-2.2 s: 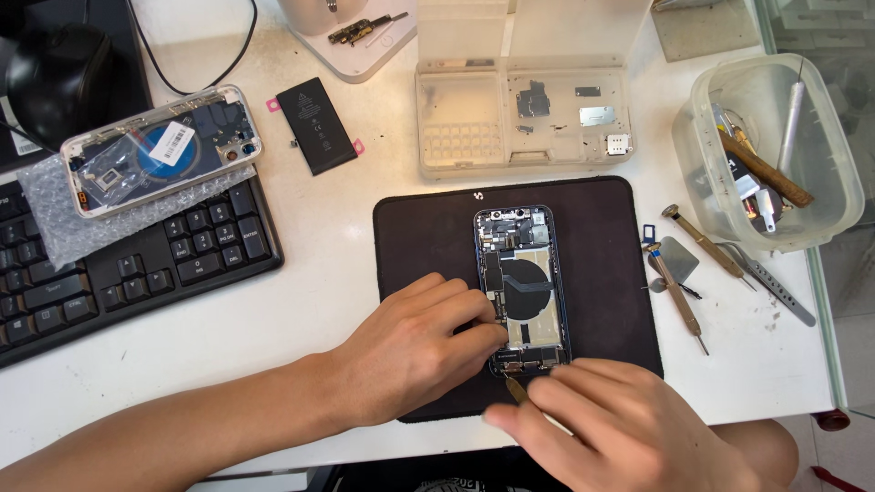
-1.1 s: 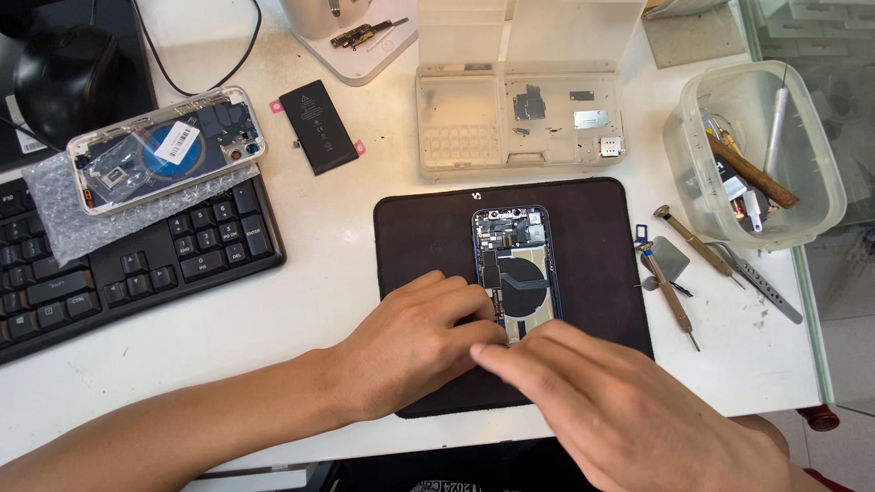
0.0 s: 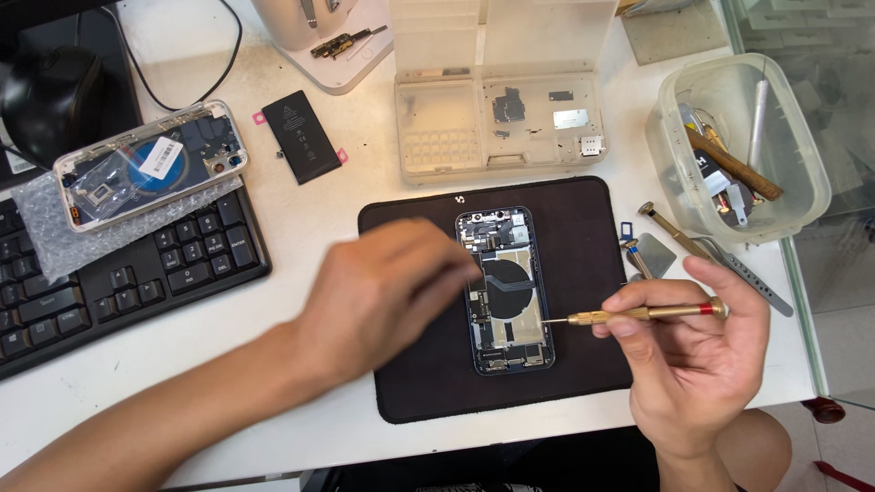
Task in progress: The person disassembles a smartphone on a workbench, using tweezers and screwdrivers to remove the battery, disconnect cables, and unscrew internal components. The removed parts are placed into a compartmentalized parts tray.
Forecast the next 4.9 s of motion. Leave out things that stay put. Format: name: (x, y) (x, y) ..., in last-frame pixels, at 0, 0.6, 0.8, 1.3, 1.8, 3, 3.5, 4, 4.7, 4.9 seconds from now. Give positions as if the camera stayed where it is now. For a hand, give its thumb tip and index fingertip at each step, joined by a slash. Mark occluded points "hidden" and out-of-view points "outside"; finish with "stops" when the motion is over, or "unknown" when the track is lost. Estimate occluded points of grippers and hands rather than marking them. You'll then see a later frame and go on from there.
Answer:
gold screwdriver with red band: (643, 314) (650, 314) (647, 311) (650, 310) (649, 309) (638, 354) (562, 368) (563, 366) (557, 369) (556, 370)
left hand: (469, 279)/(455, 266) (416, 128)/(405, 118) (422, 108)/(411, 103) (420, 103)/(413, 101) (416, 108)/(407, 112) (485, 376)/(489, 352) (483, 391)/(490, 351) (484, 390)/(491, 354) (478, 385)/(485, 352) (477, 383)/(479, 353)
right hand: (623, 313)/(692, 263) (631, 310)/(700, 262) (626, 309)/(695, 259) (630, 311)/(699, 260) (627, 309)/(694, 260) (636, 357)/(709, 303) (545, 371)/(586, 337) (542, 371)/(576, 334) (501, 421)/(491, 359) (508, 429)/(492, 350)

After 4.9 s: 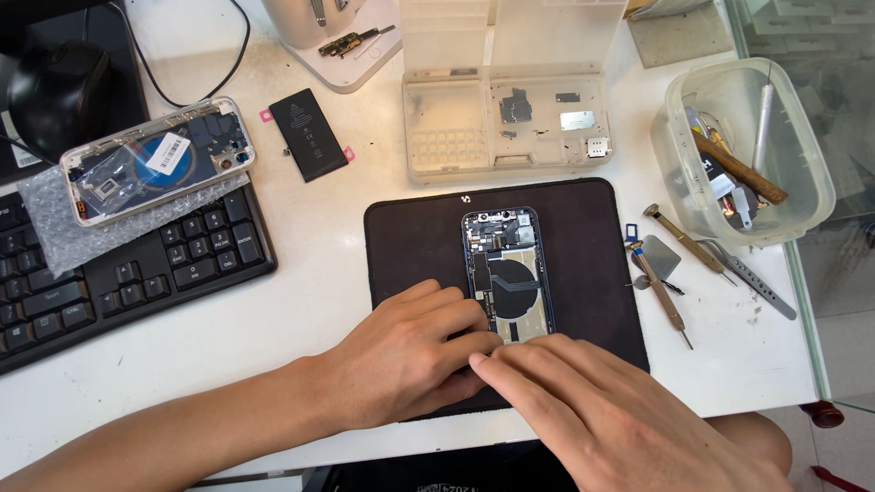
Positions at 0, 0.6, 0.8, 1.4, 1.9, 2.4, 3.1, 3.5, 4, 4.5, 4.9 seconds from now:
gold screwdriver with red band: (565, 373) (559, 377) (638, 344) (626, 329) (632, 332) (631, 328) (634, 330) (642, 329) (691, 265) (683, 277) (683, 277)
gold screwdriver with black band: (688, 241) (688, 241) (688, 241) (688, 241) (688, 241) (688, 241) (688, 241) (688, 241) (688, 241) (685, 241) (739, 274)
left hand: (484, 386)/(487, 355) (482, 372)/(492, 349) (496, 381)/(504, 347) (501, 354)/(482, 349) (438, 105)/(431, 103) (425, 106)/(435, 104) (415, 113)/(433, 106) (416, 114)/(437, 101) (453, 330)/(473, 300) (467, 339)/(481, 315) (484, 389)/(492, 352)
right hand: (516, 433)/(500, 352) (547, 388)/(558, 322) (615, 344)/(682, 281) (608, 328)/(666, 268) (611, 330)/(671, 273) (608, 330)/(667, 273) (614, 328)/(673, 271) (628, 329)/(691, 275) (667, 288)/(689, 238) (698, 270)/(708, 255) (736, 289)/(761, 280)

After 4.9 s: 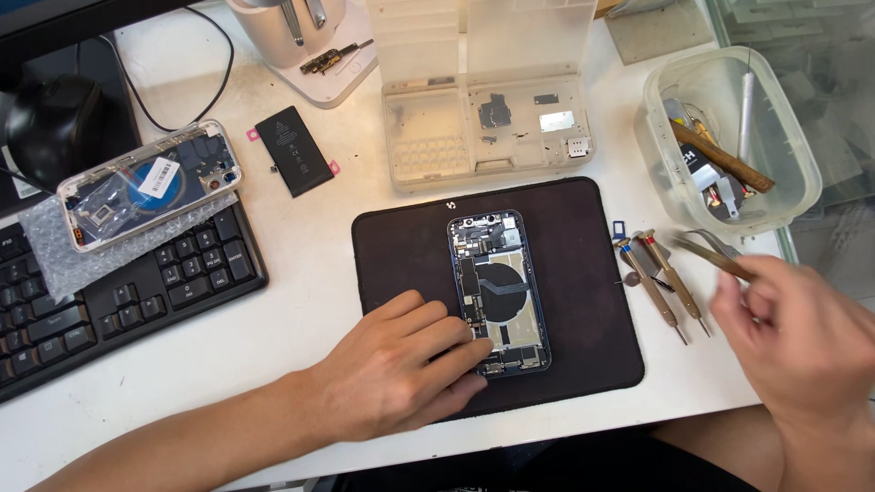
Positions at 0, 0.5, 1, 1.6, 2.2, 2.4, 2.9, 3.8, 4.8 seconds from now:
gold screwdriver with black band: (725, 262) (551, 326) (515, 353) (466, 377) (451, 377) (446, 377) (432, 378) (533, 333) (625, 372)
left hand: (475, 389)/(482, 352) (484, 396)/(483, 354) (484, 398)/(483, 356) (479, 400)/(486, 349) (478, 391)/(480, 340) (481, 393)/(474, 346) (482, 396)/(474, 347) (482, 370)/(481, 355) (404, 112)/(404, 110)
right hand: (726, 278)/(750, 268) (543, 360)/(587, 295) (513, 373)/(547, 322) (479, 412)/(495, 382) (500, 412)/(475, 356) (502, 411)/(481, 345) (508, 400)/(474, 328) (560, 342)/(621, 275) (590, 339)/(654, 279)

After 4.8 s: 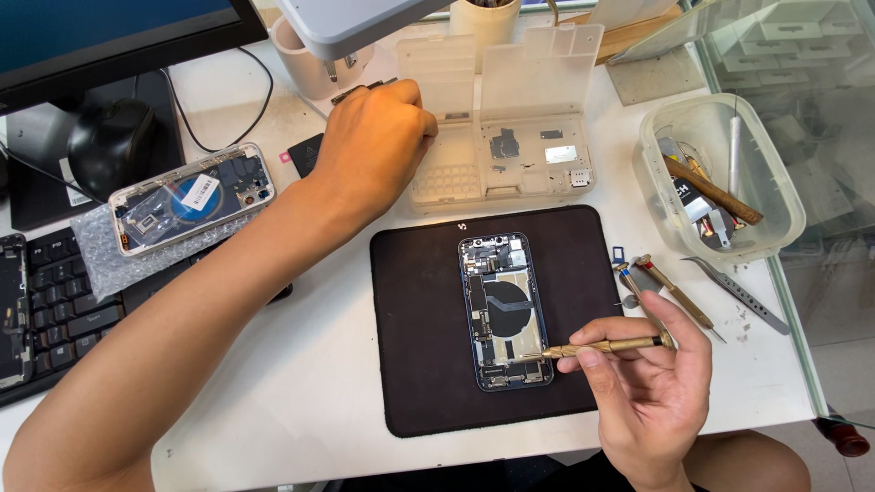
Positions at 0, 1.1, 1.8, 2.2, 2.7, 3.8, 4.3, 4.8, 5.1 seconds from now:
gold screwdriver with black band: (604, 346) (575, 372) (557, 365) hidden hidden hidden (587, 336) (600, 331) (609, 329)
left hand: (423, 137)/(424, 136) (496, 406)/(499, 358) (498, 406)/(500, 361) (502, 409)/(502, 366) (497, 406)/(494, 371) (494, 397)/(491, 360) (508, 402)/(508, 353) (523, 371)/(513, 359) (462, 229)/(451, 220)
right hand: (588, 347)/(648, 292) (559, 375)/(594, 339) (538, 371)/(565, 335) (508, 383)/(515, 366) (537, 417)/(519, 384) (510, 391)/(492, 326) (563, 351)/(599, 274) (585, 337)/(626, 271) (590, 335)/(632, 272)

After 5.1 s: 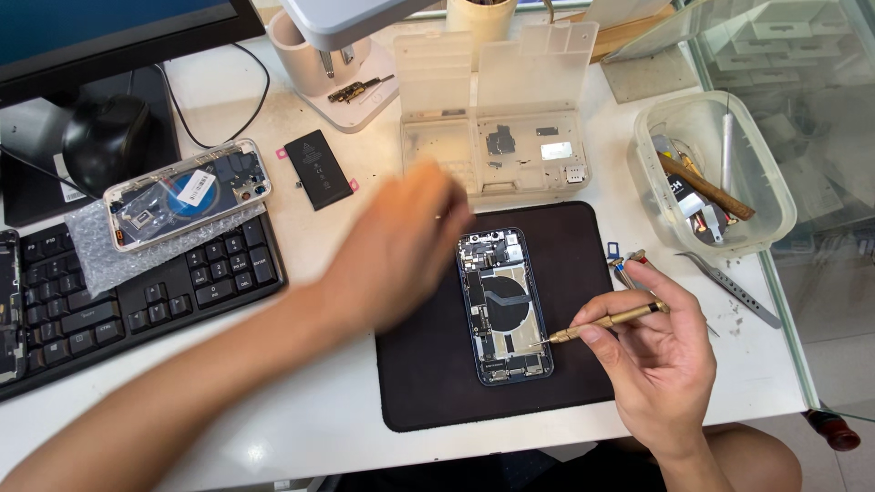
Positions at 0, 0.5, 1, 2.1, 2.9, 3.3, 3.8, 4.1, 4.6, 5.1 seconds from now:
gold screwdriver with black band: (607, 321) (608, 321) (606, 319) (608, 320) (614, 324) (583, 368) (574, 365) hidden hidden hidden
left hand: (462, 222)/(450, 213) (440, 128)/(438, 122) (440, 120)/(440, 114) (428, 136)/(431, 128) (430, 165)/(438, 148) (508, 401)/(509, 340) (514, 397)/(512, 356) (501, 402)/(513, 359) (502, 396)/(504, 366) (503, 393)/(510, 355)
right hand: (589, 328)/(630, 265) (591, 328)/(634, 264) (588, 328)/(631, 262) (589, 328)/(632, 265) (598, 331)/(649, 272) (555, 367)/(595, 336) (545, 369)/(579, 332) (535, 400)/(552, 388) (531, 395)/(518, 356) (535, 391)/(515, 325)

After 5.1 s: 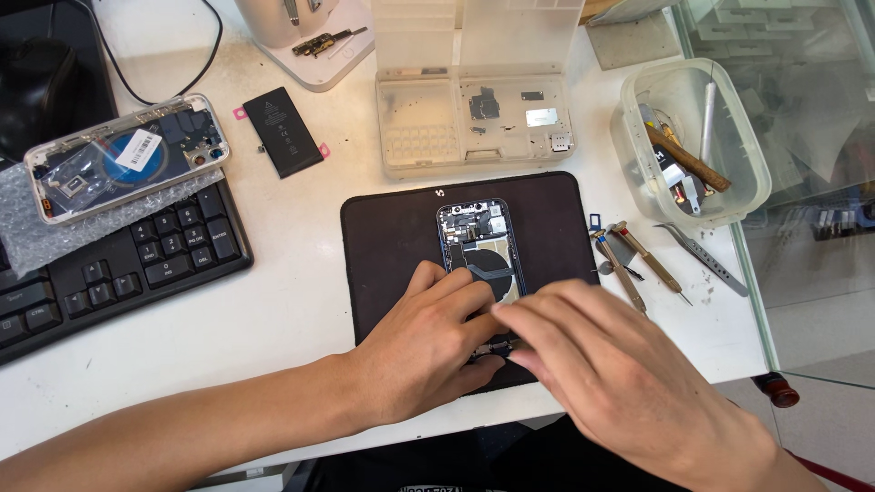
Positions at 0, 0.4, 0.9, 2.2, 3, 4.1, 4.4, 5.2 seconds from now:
gold screwdriver with black band: hidden (586, 307) (584, 293) (587, 294) (586, 331) hidden hidden (599, 313)
left hand: (491, 372)/(498, 334) (500, 376)/(510, 323) (508, 342)/(500, 331) (416, 102)/(416, 108) (508, 380)/(511, 332) (513, 371)/(508, 342) (510, 368)/(506, 342) (521, 366)/(517, 323)
right hand: (527, 369)/(509, 303) (560, 328)/(599, 244) (571, 296)/(607, 234) (575, 300)/(613, 239) (568, 329)/(612, 297) (571, 363)/(551, 346) (558, 360)/(530, 326) (576, 333)/(598, 267)

